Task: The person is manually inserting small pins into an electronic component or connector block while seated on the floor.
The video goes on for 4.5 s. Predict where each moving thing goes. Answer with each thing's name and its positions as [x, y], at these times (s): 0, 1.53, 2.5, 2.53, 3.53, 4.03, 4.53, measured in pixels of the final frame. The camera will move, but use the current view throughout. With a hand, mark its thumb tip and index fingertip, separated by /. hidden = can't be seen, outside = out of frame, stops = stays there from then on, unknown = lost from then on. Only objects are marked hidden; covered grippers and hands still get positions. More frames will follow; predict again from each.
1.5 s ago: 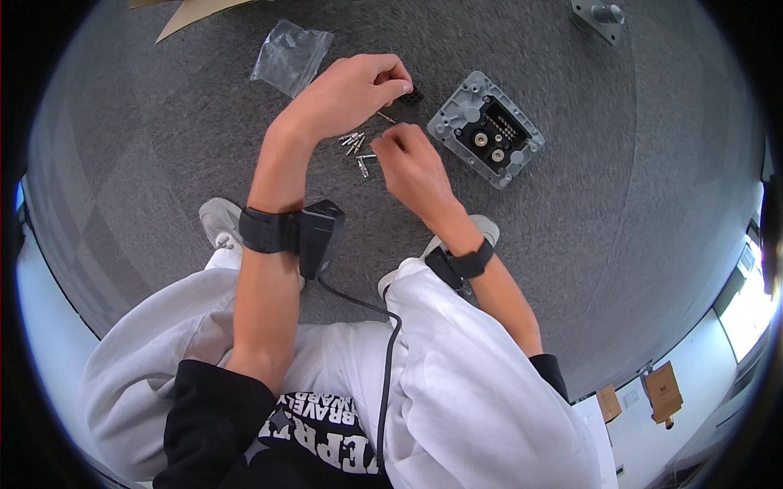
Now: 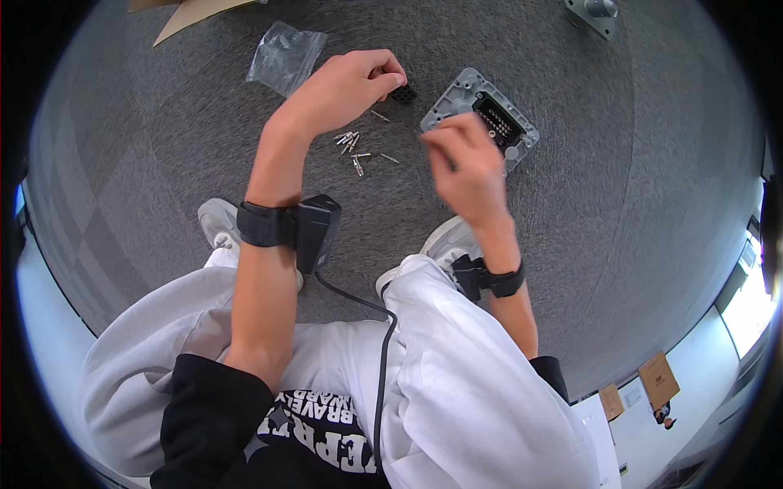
small silver contact pin: [389, 158] [495, 116] hidden hidden hidden hidden hidden
small silver contact pin: [380, 116] [380, 116] [380, 116] [379, 116] [498, 108] [486, 111] [485, 110]
right hand: [432, 146]/[431, 136] [506, 116]/[506, 111] [409, 131]/[408, 122] [399, 134]/[396, 125] [515, 108]/[511, 100] [492, 110]/[495, 108] [494, 109]/[496, 106]

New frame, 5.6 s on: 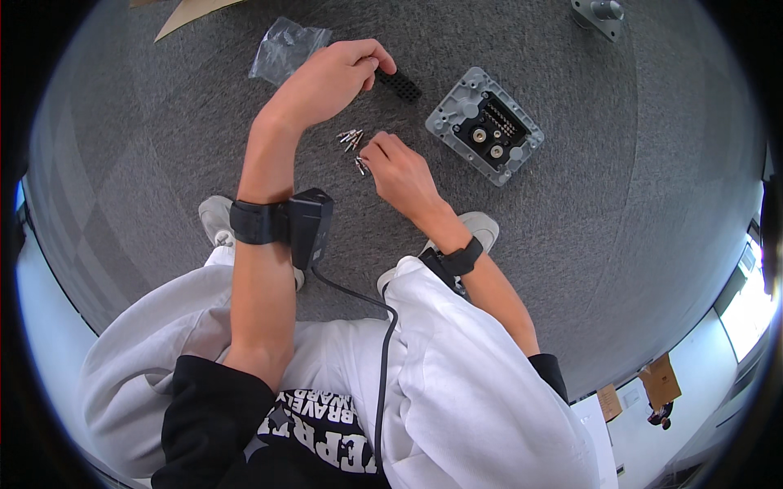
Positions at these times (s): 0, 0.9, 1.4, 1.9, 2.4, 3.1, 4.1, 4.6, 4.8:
small silver contact pin: [362, 155] [511, 105] [496, 108] [491, 107] [490, 105] hidden hidden hidden hidden
small silver contact pin: [363, 166] [363, 166] [363, 166] [363, 166] [363, 166] hidden [489, 115] stops
right hand: [371, 159]/[368, 154] [518, 108]/[518, 103] [504, 108]/[504, 104] [498, 107]/[499, 103] [496, 105]/[498, 101] [368, 167]/[364, 157] [495, 125]/[494, 113] [501, 113]/[504, 111] [499, 110]/[501, 107]

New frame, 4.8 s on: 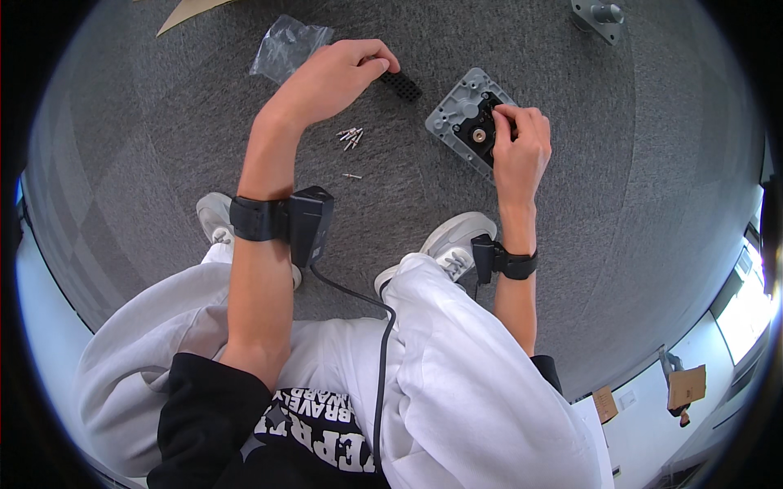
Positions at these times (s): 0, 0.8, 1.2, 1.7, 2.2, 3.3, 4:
small silver contact pin: [352, 176] [352, 176] [414, 146] [506, 110] [500, 113] hidden hidden
left hand: [384, 59]/[389, 62] [390, 62]/[393, 63] [385, 63]/[388, 65] [414, 75]/[416, 75] [406, 71]/[408, 71] [391, 66]/[394, 67] [400, 67]/[404, 67]
right hand: [499, 111]/[502, 109] [363, 179]/[366, 170] [372, 172]/[364, 165] [519, 114]/[519, 107] [505, 113]/[506, 109] [367, 153]/[359, 145] [369, 143]/[365, 134]

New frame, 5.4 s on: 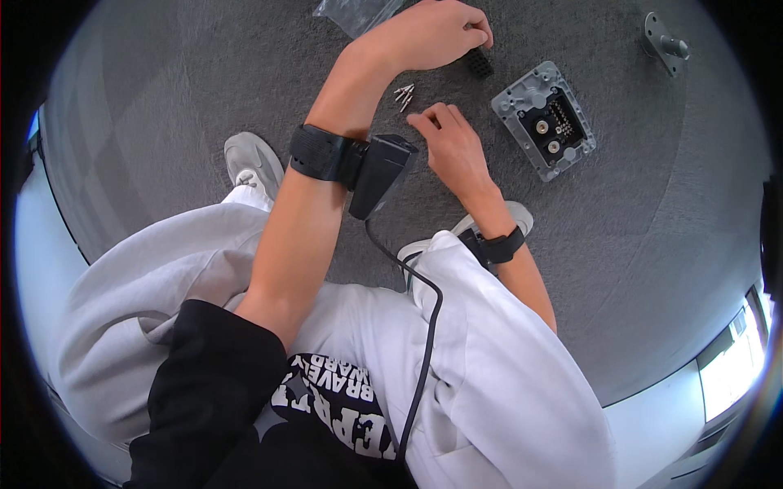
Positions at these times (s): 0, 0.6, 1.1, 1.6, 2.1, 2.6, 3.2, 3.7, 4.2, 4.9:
small silver contact pin: hidden [452, 129] [578, 120] [566, 122] [558, 113] [559, 106] hidden hidden hidden hidden
small silver contact pin: hidden hidden hidden hidden hidden hidden hidden [407, 106] [573, 114] [558, 110]
left hand: [481, 36]/[480, 39] [473, 37]/[473, 42] [482, 38]/[480, 43] [479, 39]/[479, 41] [476, 37]/[477, 39] [468, 33]/[468, 38] [465, 34]/[466, 36] [464, 32]/[463, 36] [478, 38]/[477, 41] [488, 28]/[486, 33]
right hand: [434, 134]/[419, 120] [470, 137]/[467, 123] [587, 132]/[587, 122] [574, 127]/[578, 125] [564, 115]/[567, 112] [560, 111]/[563, 105] [408, 112]/[405, 103] [415, 109]/[424, 100] [575, 121]/[578, 108] [567, 116]/[569, 107]

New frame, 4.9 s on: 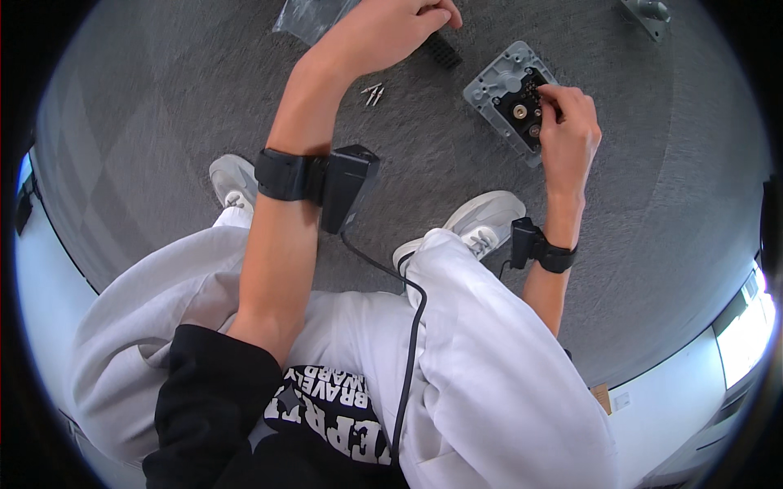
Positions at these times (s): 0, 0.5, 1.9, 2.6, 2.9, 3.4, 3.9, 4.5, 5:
small silver contact pin: hidden hidden hidden [540, 203] [559, 178] [534, 120] [530, 111] stops
left hand: [447, 16]/[448, 22] [449, 16]/[451, 22] [434, 32]/[432, 35] [478, 90]/[466, 85] [436, 89]/[420, 88] [398, 79]/[395, 80] [370, 88]/[372, 91] [377, 96]/[377, 95] [367, 95]/[370, 95]
right hand: [547, 96]/[547, 86] [541, 93]/[545, 85] [391, 119]/[389, 113] [543, 212]/[543, 203] [565, 194]/[568, 182] [540, 123]/[544, 120] [534, 113]/[536, 111] stops

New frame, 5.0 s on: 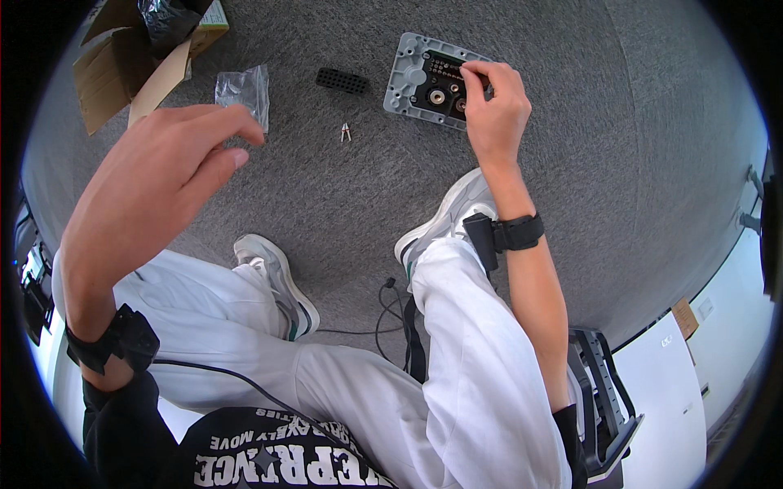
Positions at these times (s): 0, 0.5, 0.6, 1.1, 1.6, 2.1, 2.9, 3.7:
left hand: [223, 149]/[237, 143] [225, 148]/[239, 142] [226, 149]/[239, 141] [228, 143]/[243, 137] [230, 140]/[246, 136] [236, 136]/[251, 131] [237, 139]/[247, 136] [334, 153]/[339, 120]
right hand: [466, 69]/[468, 67] [464, 69]/[466, 68] [466, 70]/[469, 69] [463, 78]/[453, 64] [464, 80]/[454, 68] [470, 69]/[474, 66] [462, 74]/[460, 65] [500, 118]/[498, 114]

